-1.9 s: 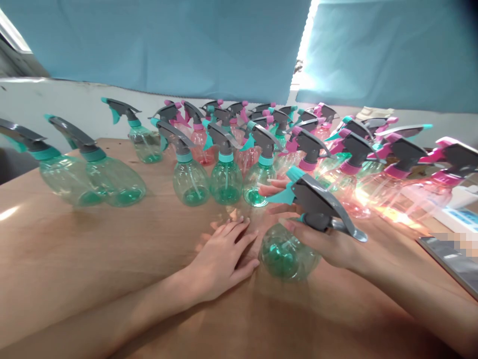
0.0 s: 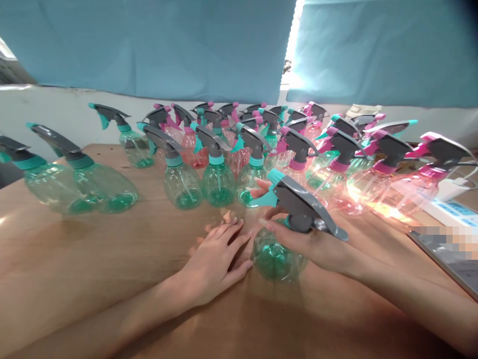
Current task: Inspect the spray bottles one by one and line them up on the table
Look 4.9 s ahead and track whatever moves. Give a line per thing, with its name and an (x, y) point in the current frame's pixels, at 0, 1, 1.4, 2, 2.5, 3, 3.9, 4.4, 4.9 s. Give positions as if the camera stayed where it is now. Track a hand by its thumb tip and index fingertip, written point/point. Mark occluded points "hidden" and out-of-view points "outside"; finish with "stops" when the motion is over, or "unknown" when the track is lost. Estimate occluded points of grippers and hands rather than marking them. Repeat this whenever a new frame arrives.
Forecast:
right hand: (266, 220)/(259, 219) (270, 224)/(258, 209) (265, 226)/(271, 216) (263, 226)/(248, 196) (265, 224)/(238, 189) (269, 225)/(240, 191) (270, 224)/(245, 200) (276, 223)/(268, 219) (272, 222)/(260, 203)

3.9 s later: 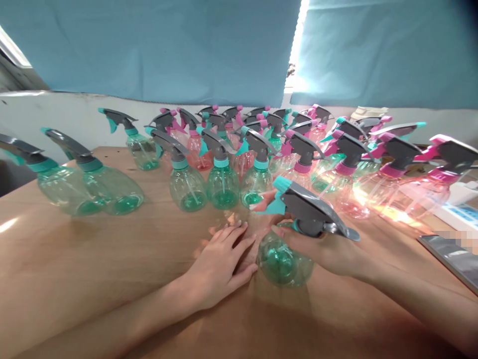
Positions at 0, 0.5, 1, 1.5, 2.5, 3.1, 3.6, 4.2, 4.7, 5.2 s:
green spray bottle with grey and teal trigger: (288, 250) (291, 251) (288, 248) (288, 247) (288, 248) (289, 248) (291, 250) (279, 253) (193, 279) (161, 228)
left hand: (254, 266)/(256, 237) (255, 267)/(255, 239) (255, 266)/(256, 239) (254, 266)/(256, 238) (255, 266)/(257, 238) (254, 266)/(257, 238) (254, 265)/(256, 237) (261, 277)/(260, 237) (214, 309)/(204, 249) unknown
right hand: (276, 227)/(252, 203) (282, 226)/(275, 223) (279, 225)/(266, 206) (276, 222)/(259, 202) (277, 223)/(265, 204) (275, 221)/(275, 213) (277, 222)/(269, 222) (262, 225)/(259, 225) (152, 300)/(166, 252) (241, 239)/(237, 243)

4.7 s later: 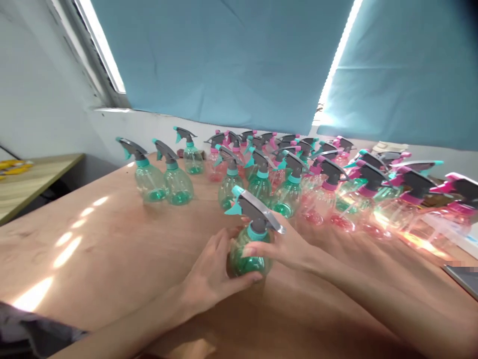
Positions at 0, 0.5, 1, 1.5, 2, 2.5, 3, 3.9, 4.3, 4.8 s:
green spray bottle with grey and teal trigger: (252, 246) (220, 213) (199, 190) (202, 186) (203, 183) stops
green spray bottle with grey and teal trigger: (232, 185) (232, 185) (232, 185) (232, 185) (231, 186) (232, 188) (231, 207) (314, 250) (319, 240) (320, 238)
right hand: (239, 244)/(240, 222) (275, 233)/(271, 237) (272, 231)/(269, 235) (242, 201)/(240, 196) (227, 186)/(237, 171) (224, 184)/(236, 172) (221, 208)/(237, 196) unknown

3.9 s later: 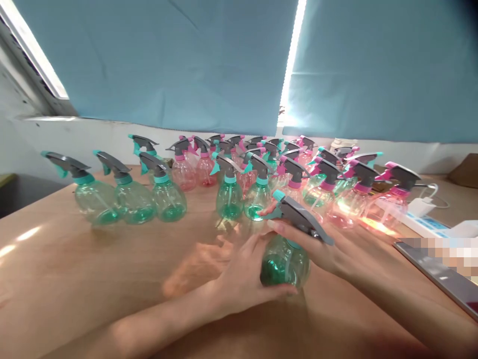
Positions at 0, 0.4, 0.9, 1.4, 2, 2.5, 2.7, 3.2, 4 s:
green spray bottle with grey and teal trigger: (286, 254) (288, 243) (289, 240) (291, 239) (293, 241) stops
left hand: (299, 297)/(281, 231) (270, 280)/(265, 245) (265, 272)/(262, 244) stops

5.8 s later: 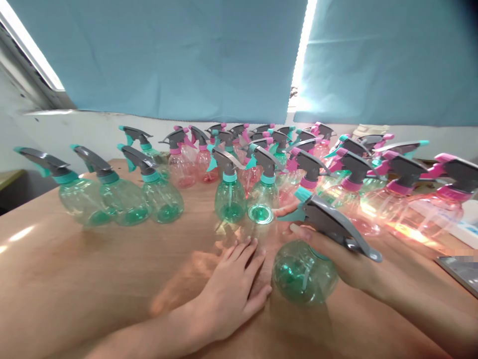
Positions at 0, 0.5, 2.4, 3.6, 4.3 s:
right hand: (294, 228)/(279, 220) (294, 228)/(282, 217) (294, 237)/(291, 235) (294, 229)/(285, 216) (299, 229)/(287, 212)

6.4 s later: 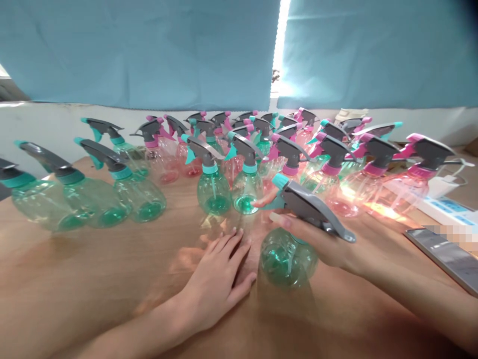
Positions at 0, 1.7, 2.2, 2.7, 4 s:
green spray bottle with grey and teal trigger: (291, 250) hidden (290, 250) (295, 251) (211, 293)
left hand: (253, 274)/(250, 242) (251, 272)/(251, 243) (251, 272)/(250, 243) (252, 270)/(250, 242) (230, 313)/(207, 249)

